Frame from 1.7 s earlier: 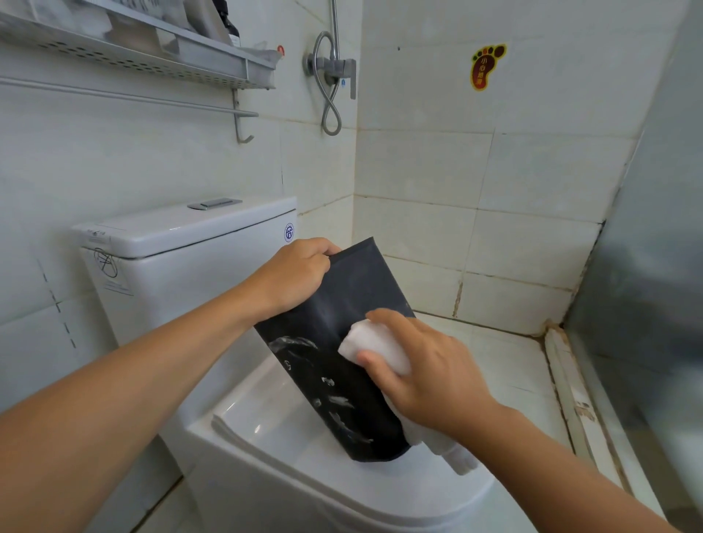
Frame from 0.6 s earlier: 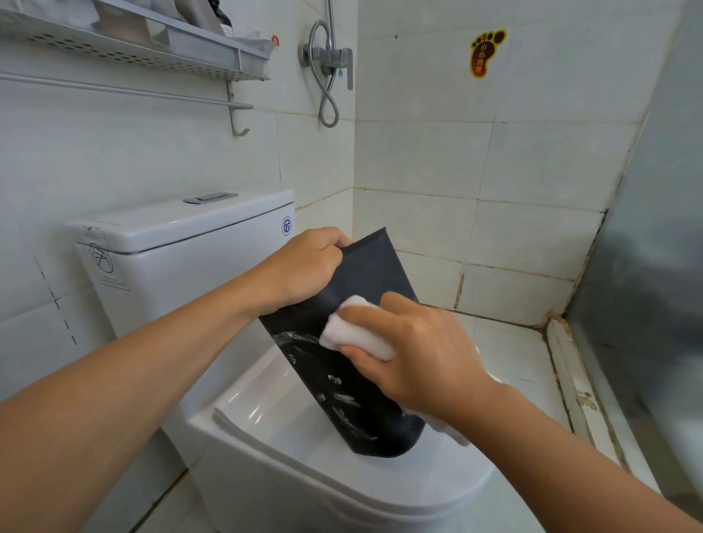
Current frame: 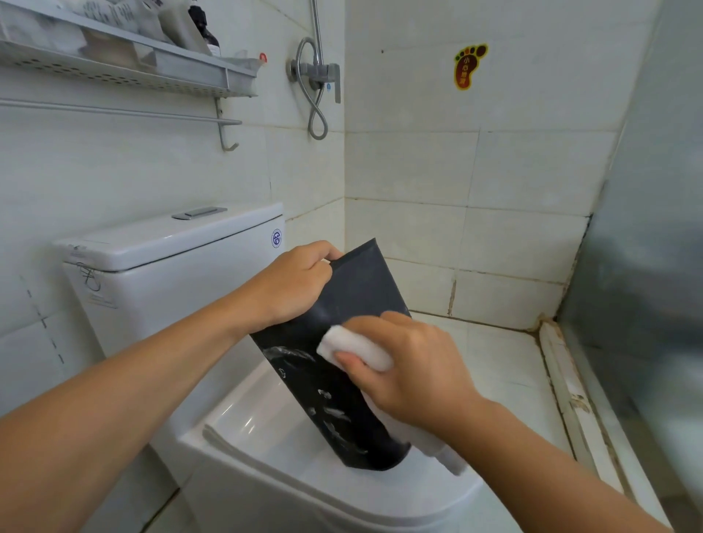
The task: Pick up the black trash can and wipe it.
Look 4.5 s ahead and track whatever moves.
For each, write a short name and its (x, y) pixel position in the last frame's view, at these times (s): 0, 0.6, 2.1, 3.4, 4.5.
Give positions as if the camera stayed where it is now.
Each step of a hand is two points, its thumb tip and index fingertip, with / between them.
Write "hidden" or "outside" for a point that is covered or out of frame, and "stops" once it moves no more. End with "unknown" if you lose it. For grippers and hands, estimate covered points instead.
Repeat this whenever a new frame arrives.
black rectangular trash can: (333, 363) (345, 353) (351, 364) (386, 368) (367, 366)
white cloth: (365, 357) (412, 397) (375, 363) (468, 333) (450, 348)
left hand: (319, 263)/(345, 266) (323, 261)/(350, 265) (346, 255)/(351, 263) (389, 315)/(389, 271) (363, 285)/(363, 270)
right hand: (341, 351)/(340, 331) (387, 388)/(383, 368) (355, 356)/(356, 340) (456, 269)/(457, 272) (433, 298)/(447, 272)

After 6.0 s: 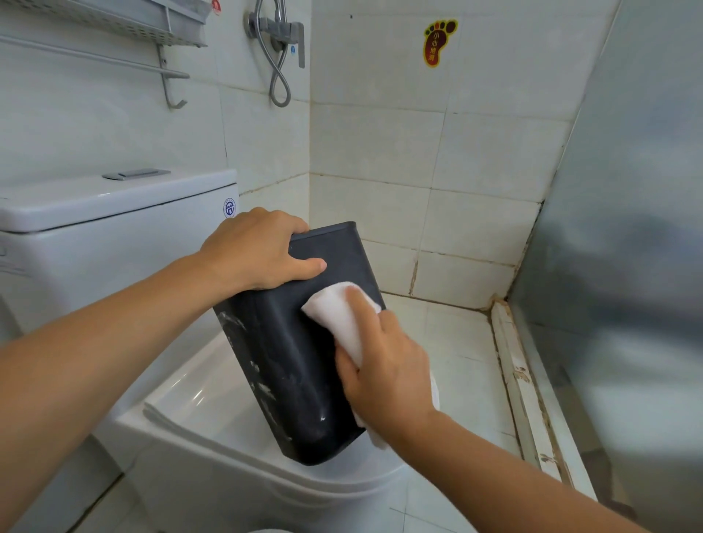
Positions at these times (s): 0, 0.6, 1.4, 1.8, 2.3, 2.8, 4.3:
white cloth: (345, 327) (339, 349) (368, 349) (366, 366) (344, 393) (410, 359) (381, 361)
left hand: (324, 260)/(308, 253) (309, 260)/(301, 253) (311, 258)/(304, 257) (317, 260)/(311, 254) (318, 262)/(305, 257) (323, 262)/(303, 257) (315, 260)/(302, 263)
right hand: (339, 342)/(351, 292) (320, 351)/(328, 309) (353, 315)/(355, 291) (351, 331)/(350, 303) (335, 389)/(322, 354) (375, 315)/(405, 291) (356, 325)/(356, 290)

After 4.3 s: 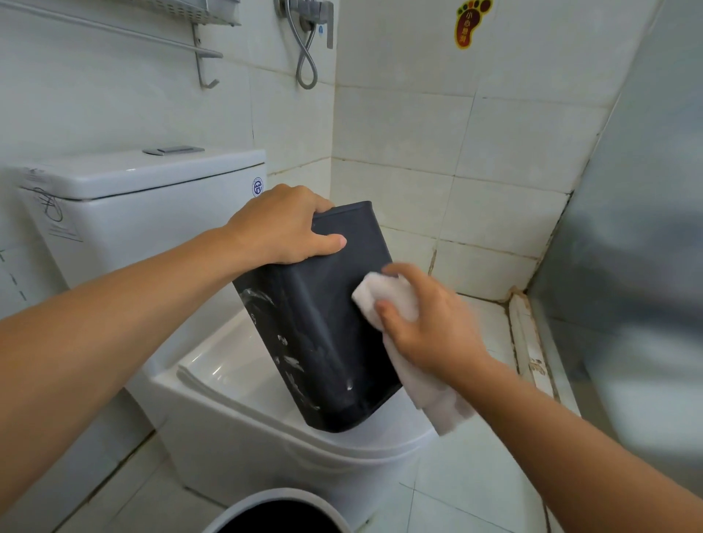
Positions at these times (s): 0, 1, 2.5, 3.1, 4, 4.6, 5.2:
white cloth: (404, 335) (380, 364) (352, 355) (357, 346) (401, 400) (402, 332) (386, 324)
left hand: (343, 236)/(331, 239) (348, 237)/(334, 237) (358, 249)/(324, 239) (353, 246)/(316, 238) (341, 245)/(315, 241) (341, 243)/(314, 243) (347, 245)/(317, 240)
right hand: (381, 300)/(382, 267) (370, 371)/(360, 338) (335, 359)/(331, 322) (334, 340)/(332, 302) (370, 381)/(361, 352) (383, 322)/(403, 263) (369, 300)/(397, 257)

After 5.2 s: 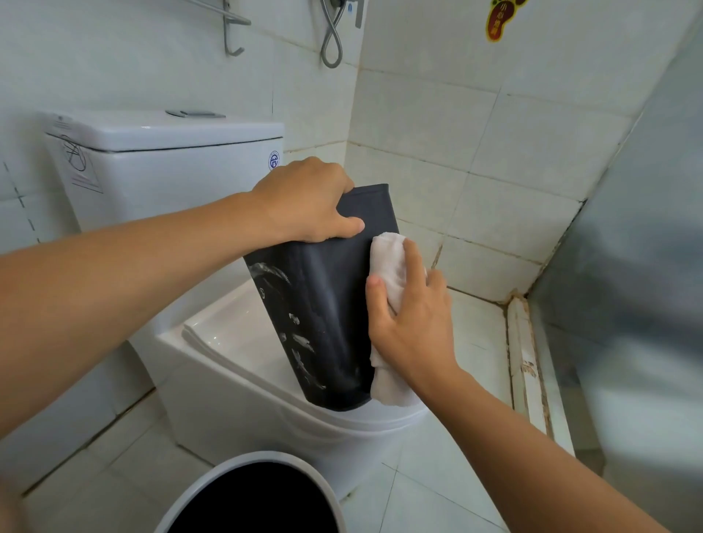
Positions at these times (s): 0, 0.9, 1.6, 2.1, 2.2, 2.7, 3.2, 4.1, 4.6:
black rectangular trash can: (332, 297) (325, 298) (333, 299) (324, 307) (324, 309) (338, 303) (351, 310) (342, 294) (343, 292)
white cloth: (390, 302) (377, 295) (381, 261) (341, 262) (329, 266) (377, 284) (403, 287) (326, 377) (302, 355)
left hand: (360, 223)/(331, 216) (356, 159)/(311, 194) (361, 128)/(362, 195) (359, 121)/(354, 195) (354, 127)/(354, 198) (389, 212)/(354, 212) (379, 175)/(343, 214) (365, 188)/(317, 208) (371, 187)/(323, 209)
right hand: (376, 277)/(408, 240) (360, 273)/(374, 224) (367, 225)/(371, 189) (320, 254)/(318, 200) (318, 264)/(310, 212) (362, 229)/(368, 197) (396, 234)/(394, 203) (332, 410)/(311, 359) (303, 386)/(292, 335)

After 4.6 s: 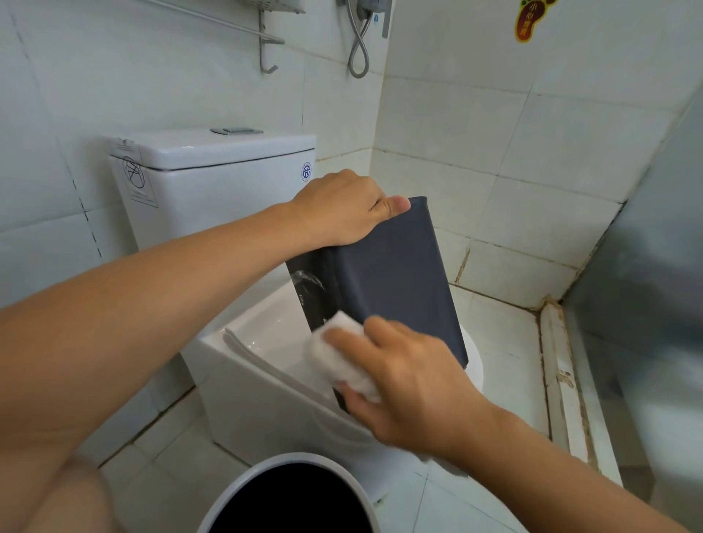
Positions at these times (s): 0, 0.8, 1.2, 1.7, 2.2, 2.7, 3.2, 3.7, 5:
black rectangular trash can: (379, 299) (383, 311) (386, 310) (363, 302) (360, 302) (390, 290) (395, 296) (378, 288) (369, 294)
white cloth: (343, 360) (364, 301) (431, 294) (440, 349) (455, 368) (468, 337) (404, 344) (392, 327) (416, 262)
left hand: (407, 197)/(358, 219) (379, 122)/(408, 219) (386, 129)/(412, 218) (360, 207)/(369, 220) (355, 204)/(368, 216) (358, 199)/(373, 208) (396, 203)/(383, 215) (372, 197)/(403, 204) (415, 184)/(416, 201)
right hand: (344, 390)/(333, 341) (350, 297)/(339, 250) (416, 230)/(416, 209) (426, 319)/(419, 286) (442, 339)/(439, 300) (457, 325)/(454, 278) (404, 372)/(394, 315) (388, 352)/(385, 307) (411, 245)/(412, 212)

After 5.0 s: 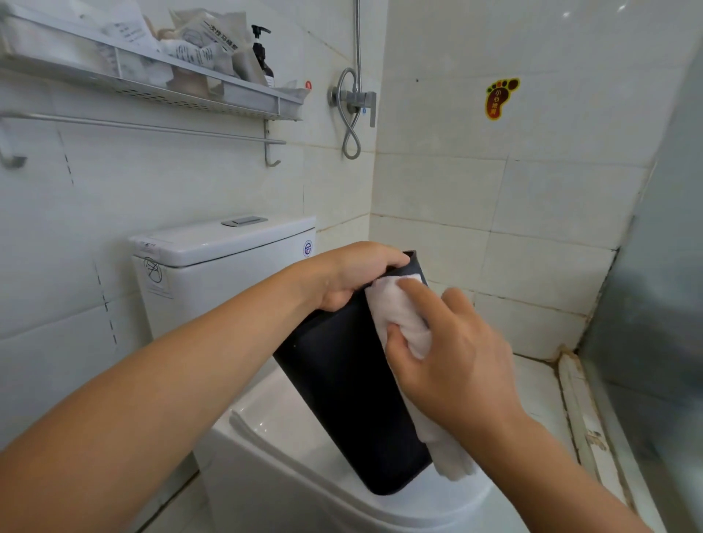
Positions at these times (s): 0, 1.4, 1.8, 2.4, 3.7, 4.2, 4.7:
black rectangular trash can: (368, 374) (387, 351) (372, 363) (362, 367) (403, 369) stops
white cloth: (406, 346) (306, 367) (336, 354) (454, 371) (457, 346) (468, 351) (469, 356)
left hand: (402, 267)/(404, 282) (400, 260)/(391, 273) (382, 250)/(389, 268) (367, 251)/(381, 266) (432, 290)/(428, 289) (432, 305)/(428, 287) (430, 338)/(429, 289)
right hand: (400, 330)/(399, 298) (309, 412)/(302, 359) (338, 378)/(329, 326) (441, 337)/(435, 300) (440, 332)/(432, 299) (447, 312)/(440, 270) (451, 315)/(445, 273)

